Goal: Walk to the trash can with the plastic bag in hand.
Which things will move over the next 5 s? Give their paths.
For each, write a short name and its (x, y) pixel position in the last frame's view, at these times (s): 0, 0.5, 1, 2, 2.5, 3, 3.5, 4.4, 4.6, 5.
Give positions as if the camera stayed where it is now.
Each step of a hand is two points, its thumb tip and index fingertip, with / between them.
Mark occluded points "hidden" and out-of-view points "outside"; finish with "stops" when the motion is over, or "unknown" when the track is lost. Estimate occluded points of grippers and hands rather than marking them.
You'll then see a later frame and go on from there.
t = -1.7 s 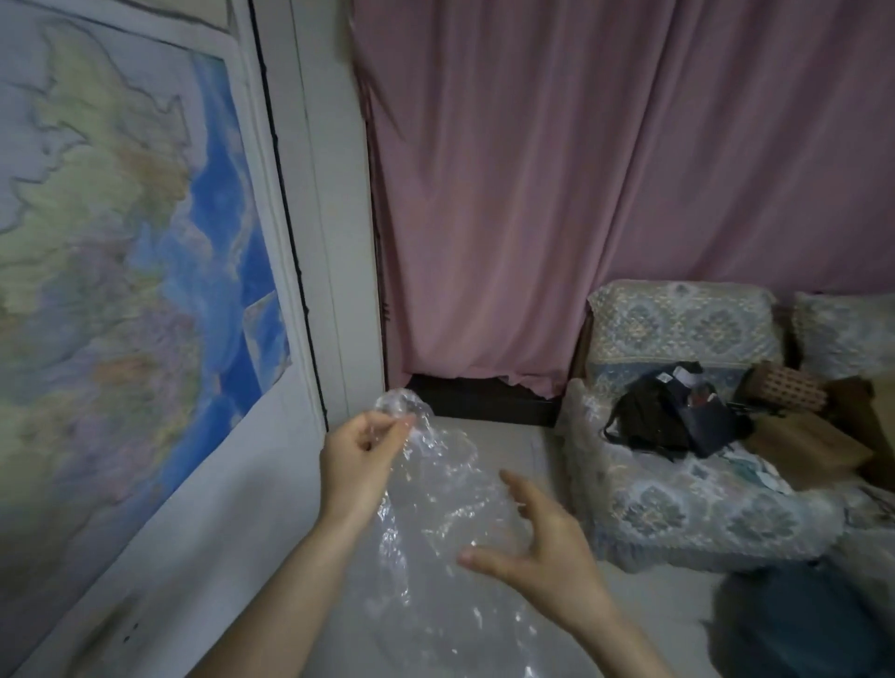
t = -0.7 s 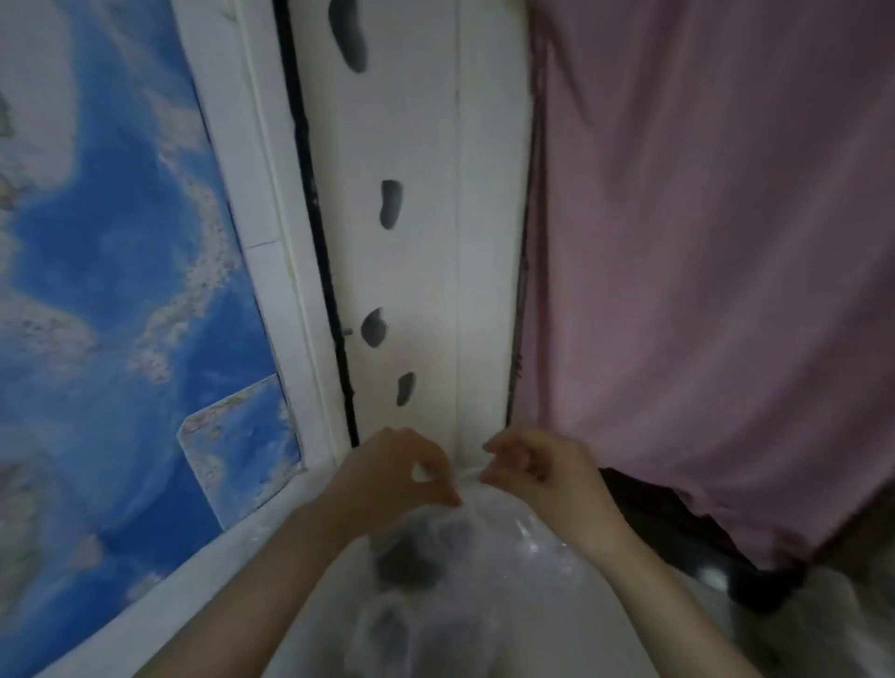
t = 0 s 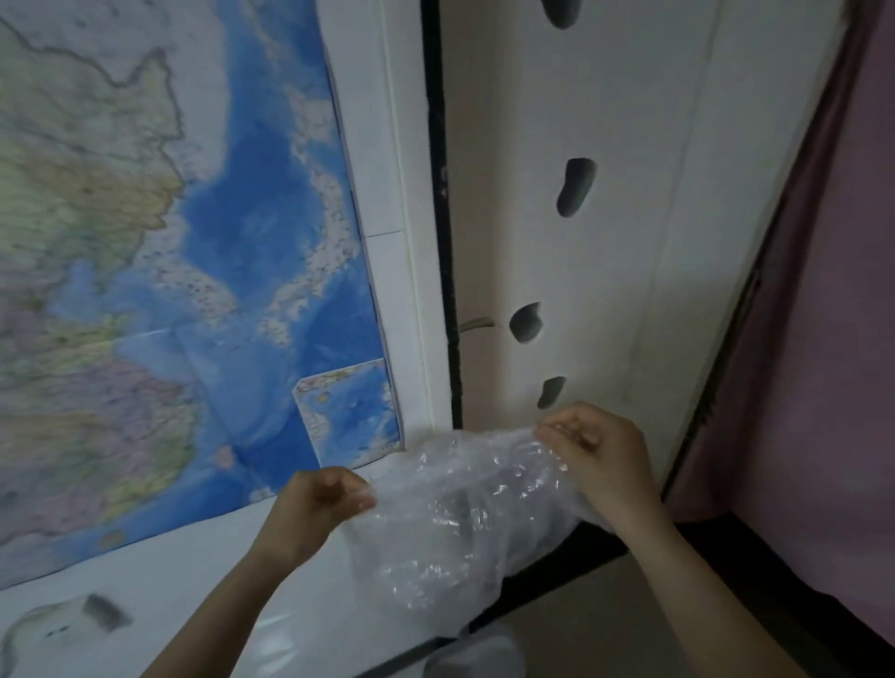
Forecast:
clear plastic bag: (461, 524) (432, 527) (466, 492) (483, 476) (475, 493) (476, 530) (472, 527) (420, 568) (441, 585) (466, 631)
left hand: (376, 506)/(371, 503) (375, 441)/(376, 449) (331, 465)/(339, 470) (412, 433)/(407, 412) (409, 420)/(407, 423) (488, 471)/(456, 396) (412, 442)/(411, 445) (330, 521)/(306, 485) (344, 513)/(337, 503) (389, 574)/(375, 559)
right hand: (533, 431)/(538, 436) (437, 456)/(439, 399) (504, 429)/(504, 419) (500, 425)/(502, 398) (483, 419)/(475, 408) (456, 441)/(456, 427) (553, 426)/(549, 363) (467, 465)/(474, 446) (469, 486)/(478, 462) (483, 534)/(489, 526)

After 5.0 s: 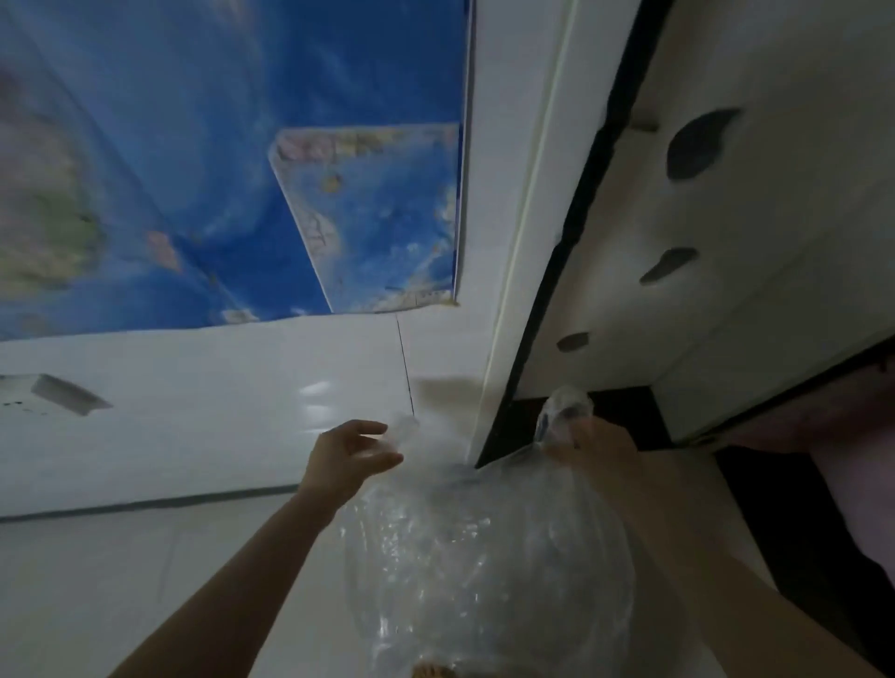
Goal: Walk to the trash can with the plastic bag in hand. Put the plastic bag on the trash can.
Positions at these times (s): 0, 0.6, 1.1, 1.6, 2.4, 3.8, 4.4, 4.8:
clear plastic bag: (487, 559) (486, 484) (482, 479) (470, 501) (468, 518) (458, 527) (445, 531) (447, 534)
left hand: (400, 461)/(386, 433) (449, 468)/(437, 447) (457, 479)/(452, 460) (443, 497)/(432, 472) (457, 509)/(454, 474) (463, 497)/(462, 496) (440, 510)/(441, 506) (432, 535)/(433, 527)
right hand: (538, 443)/(549, 435) (506, 445)/(525, 433) (498, 454)/(515, 443) (475, 473)/(480, 465) (459, 500)/(469, 468) (473, 534)/(476, 496) (461, 510)/(467, 483) (454, 526)/(453, 503)

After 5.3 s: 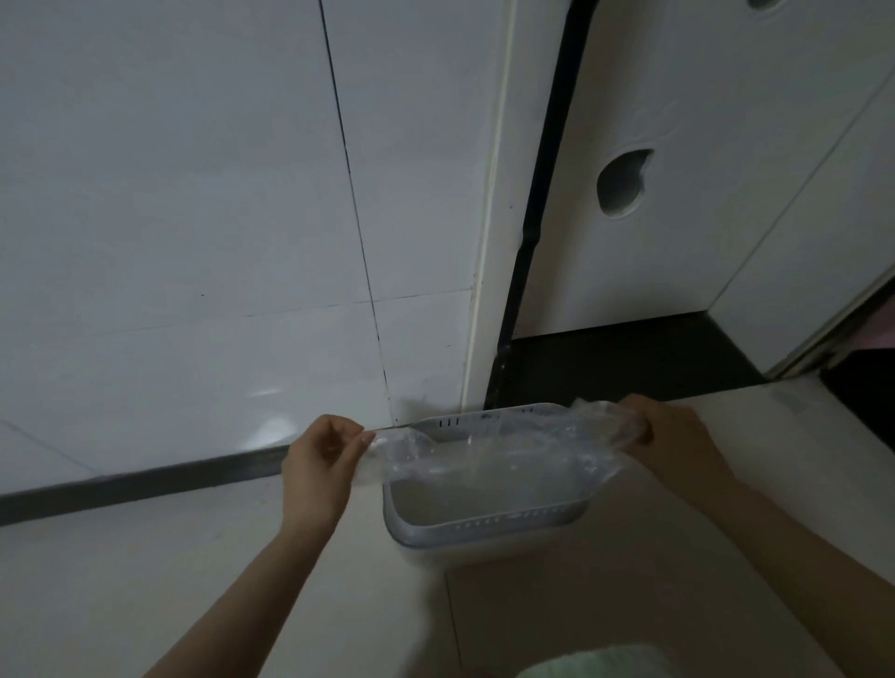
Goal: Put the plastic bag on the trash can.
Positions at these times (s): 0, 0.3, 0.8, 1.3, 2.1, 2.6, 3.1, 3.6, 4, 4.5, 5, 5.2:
clear plastic bag: (489, 459) (508, 465) (483, 467) (487, 455) (482, 463) (459, 462) (471, 475) (483, 478) (490, 477) (516, 482) stops
left hand: (369, 434)/(360, 441) (391, 442)/(383, 444) (397, 414)/(408, 416) (384, 403)/(380, 412) (369, 442)/(373, 453) (402, 457)/(396, 419) (380, 518)/(380, 500) (389, 560)/(395, 554) (364, 531)/(381, 525) (574, 425)/(568, 392) (577, 394)/(571, 404) (567, 402)/(562, 391)
right hand: (609, 437)/(614, 430) (625, 499)/(618, 441) (514, 413)/(519, 403) (560, 399)/(560, 405) (591, 432)/(584, 435) (472, 456)/(465, 412) (525, 491)/(520, 483) (545, 506)/(554, 522) (556, 524)/(553, 505) (607, 449)/(629, 459) (618, 487)/(621, 488) (632, 468)/(637, 469)

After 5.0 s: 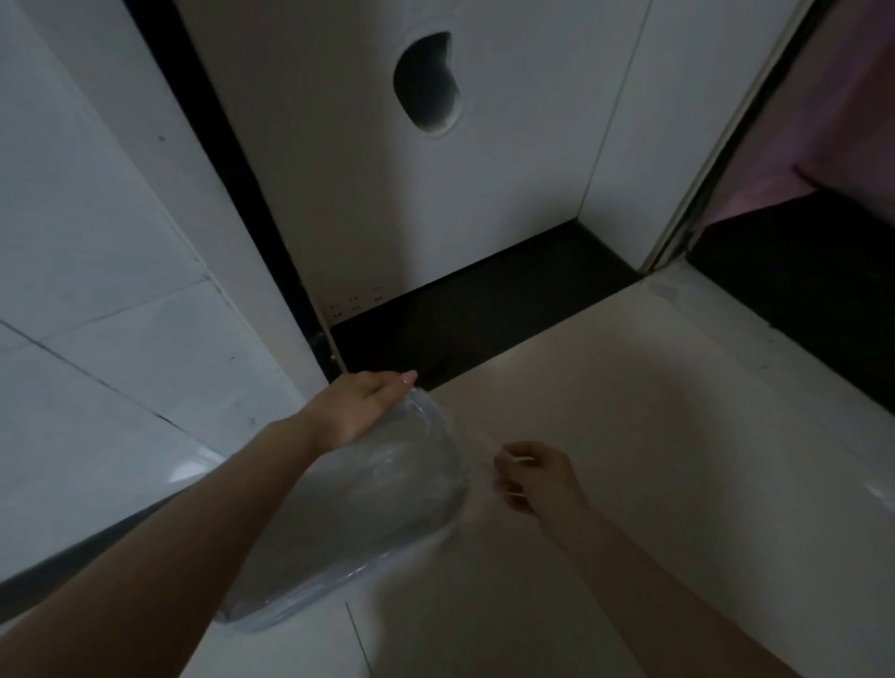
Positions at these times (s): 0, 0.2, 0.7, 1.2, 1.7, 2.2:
clear plastic bag: (366, 503) (360, 508) (322, 515) (326, 507) (319, 511) (330, 500)
left hand: (411, 372)/(420, 380) (396, 388)/(402, 369) (264, 651)/(219, 457) (274, 635)/(208, 463) (274, 626)/(198, 467) (290, 612)/(217, 466)
right hand: (495, 456)/(497, 458) (499, 437)/(512, 429) (426, 527)/(376, 383) (422, 534)/(412, 371) (407, 544)/(375, 376) (407, 532)/(405, 374)

